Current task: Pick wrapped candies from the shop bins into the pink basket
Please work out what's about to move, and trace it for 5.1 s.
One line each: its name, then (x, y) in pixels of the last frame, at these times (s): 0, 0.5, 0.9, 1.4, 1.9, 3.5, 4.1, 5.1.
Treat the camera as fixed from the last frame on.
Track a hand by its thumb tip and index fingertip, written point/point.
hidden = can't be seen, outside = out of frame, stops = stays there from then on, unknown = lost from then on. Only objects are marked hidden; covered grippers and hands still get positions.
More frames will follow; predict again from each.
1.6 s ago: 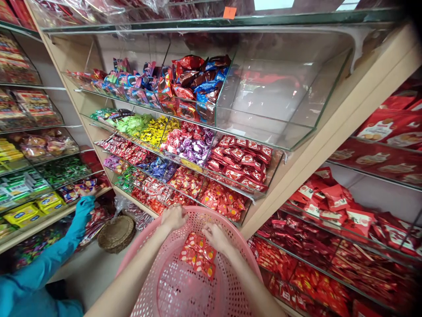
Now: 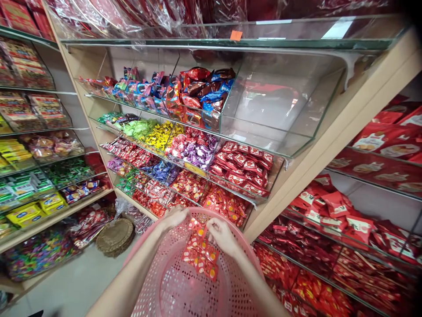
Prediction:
pink perforated plastic basket: (193, 271) (192, 275) (192, 279) (191, 281) (191, 281) (193, 274) (192, 278) (193, 274)
red candy packet with yellow and white spots: (198, 229) (197, 238) (199, 240) (209, 242) (207, 252) hidden hidden hidden
red candy packet with yellow and white spots: hidden hidden hidden hidden hidden (199, 227) (198, 236) (205, 245)
left hand: (189, 210)/(191, 219) (192, 226)/(189, 227) (196, 225)/(190, 227) (195, 220)/(188, 225) (195, 220)/(187, 224) (192, 213)/(186, 222) (195, 223)/(190, 226) (196, 221)/(191, 222)
right hand: (208, 223)/(208, 229) (206, 232)/(206, 238) (207, 233)/(207, 239) (215, 237)/(218, 241) (217, 247)/(217, 251) (208, 221)/(210, 224) (206, 232)/(208, 238) (209, 235)/(210, 247)

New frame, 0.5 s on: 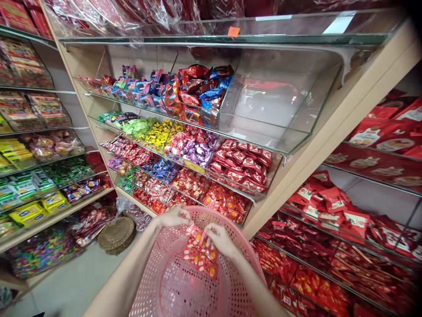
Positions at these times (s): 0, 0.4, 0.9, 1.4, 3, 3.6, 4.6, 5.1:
red candy packet with yellow and white spots: (196, 234) (198, 237) (208, 238) (207, 248) hidden hidden hidden hidden
red candy packet with yellow and white spots: hidden hidden hidden hidden (199, 223) (197, 233) (204, 241) hidden
left hand: (191, 223)/(189, 224) (195, 221)/(190, 224) (195, 217)/(187, 222) (195, 217)/(187, 221) (192, 210)/(186, 219) (194, 220)/(189, 223) (196, 218)/(191, 219) (191, 218)/(187, 219)
right hand: (205, 228)/(206, 234) (206, 230)/(207, 235) (215, 233)/(217, 237) (217, 243)/(217, 247) (207, 218)/(209, 221) (206, 228)/(208, 234) (208, 232)/(210, 243) unknown

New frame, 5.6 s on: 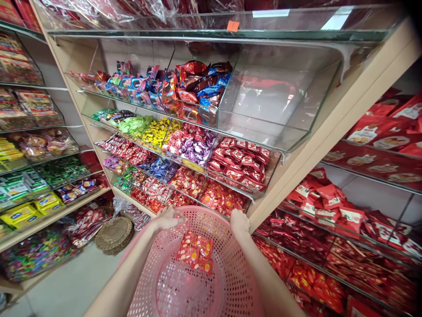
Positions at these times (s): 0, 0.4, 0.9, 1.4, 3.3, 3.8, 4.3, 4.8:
red candy packet with yellow and white spots: hidden hidden (196, 222) (196, 226) (210, 261) (211, 261) hidden hidden
left hand: (187, 219)/(183, 219) (189, 218)/(186, 218) (189, 208)/(186, 211) (193, 218)/(187, 222) (195, 216)/(189, 218) (196, 217)/(189, 218) (195, 217)/(187, 219) (192, 217)/(185, 220)
right hand: (236, 215)/(233, 217) (228, 210)/(229, 212) (204, 221)/(206, 225) (206, 225)/(206, 227) (211, 260)/(210, 255) (211, 238)/(211, 243) (232, 212)/(232, 211) (238, 207)/(237, 207)

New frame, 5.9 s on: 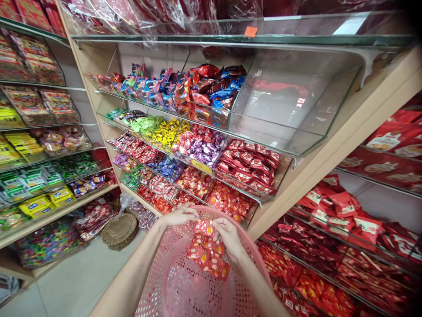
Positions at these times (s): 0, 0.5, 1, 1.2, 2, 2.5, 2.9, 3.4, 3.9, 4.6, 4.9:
red candy packet with yellow and white spots: (206, 229) (206, 228) (208, 235) (207, 238) hidden hidden hidden hidden hidden hidden hidden
left hand: (199, 218)/(199, 221) (201, 216)/(199, 219) (204, 211)/(200, 217) (206, 212)/(202, 217) (203, 209)/(199, 213) stops
right hand: (214, 222)/(214, 225) (216, 221)/(215, 225) (215, 228)/(216, 232) (211, 231)/(213, 234) (215, 217)/(213, 218) (200, 236)/(199, 224) (204, 240)/(203, 230) (201, 241)/(199, 228) (201, 234)/(201, 221) (217, 214)/(215, 213) (234, 209)/(239, 209)

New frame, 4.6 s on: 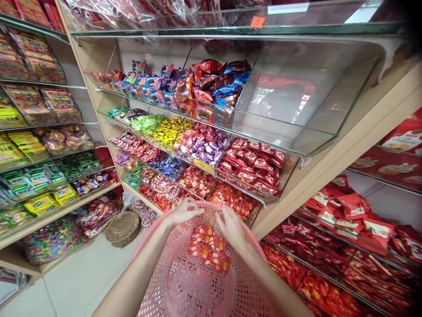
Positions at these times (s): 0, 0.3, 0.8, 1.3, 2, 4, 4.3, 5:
red candy packet with yellow and white spots: hidden hidden hidden (236, 206) (211, 225) (210, 237) (209, 237) hidden
right hand: (219, 214)/(217, 213) (236, 209)/(241, 209) (235, 211)/(239, 211) (236, 198)/(240, 205) (214, 215)/(207, 225) (216, 244)/(215, 232) (217, 244)/(215, 233) (233, 201)/(223, 191)

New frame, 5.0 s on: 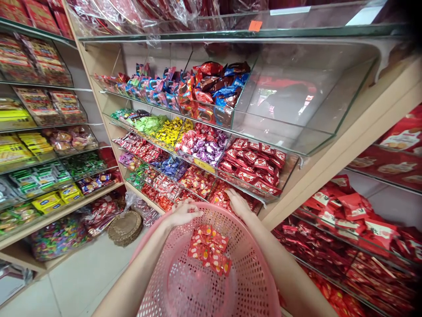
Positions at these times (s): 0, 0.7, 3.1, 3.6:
right hand: (233, 201)/(224, 190) (228, 198)/(224, 185) (221, 213)/(225, 226) (233, 205)/(239, 198)

